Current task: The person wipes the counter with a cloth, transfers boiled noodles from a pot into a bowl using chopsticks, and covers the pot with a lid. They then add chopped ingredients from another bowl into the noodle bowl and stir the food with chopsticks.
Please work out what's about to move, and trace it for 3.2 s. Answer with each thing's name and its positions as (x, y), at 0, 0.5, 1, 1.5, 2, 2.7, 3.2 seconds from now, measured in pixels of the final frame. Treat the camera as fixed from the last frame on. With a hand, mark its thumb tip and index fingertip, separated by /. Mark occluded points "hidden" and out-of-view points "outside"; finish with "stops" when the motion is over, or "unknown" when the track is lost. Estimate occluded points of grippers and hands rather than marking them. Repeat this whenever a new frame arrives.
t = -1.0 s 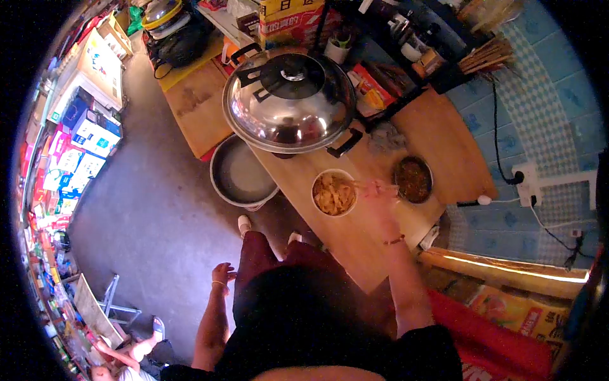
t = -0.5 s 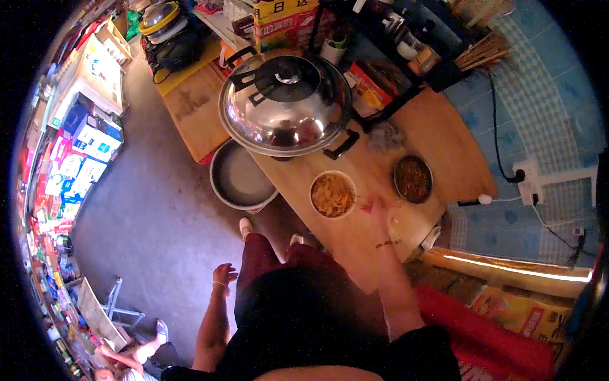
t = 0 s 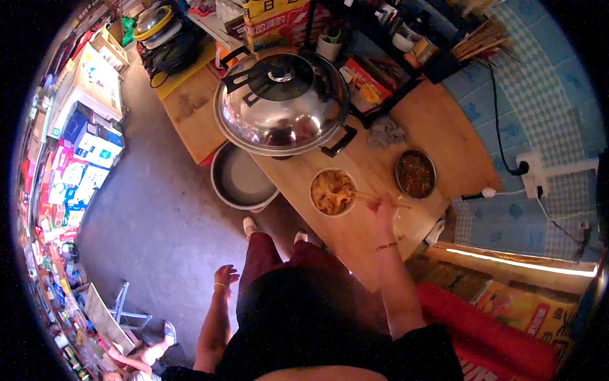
pair of wooden chopsticks: (377, 199) (370, 183) (373, 205) (363, 179) (367, 196) (367, 200) (350, 198)
right hand: (385, 192)/(374, 196) (370, 175)/(368, 183) (381, 198)/(372, 202) (349, 179)/(346, 182) (367, 187)/(366, 190) (376, 196)/(368, 198) (347, 198)/(344, 198)

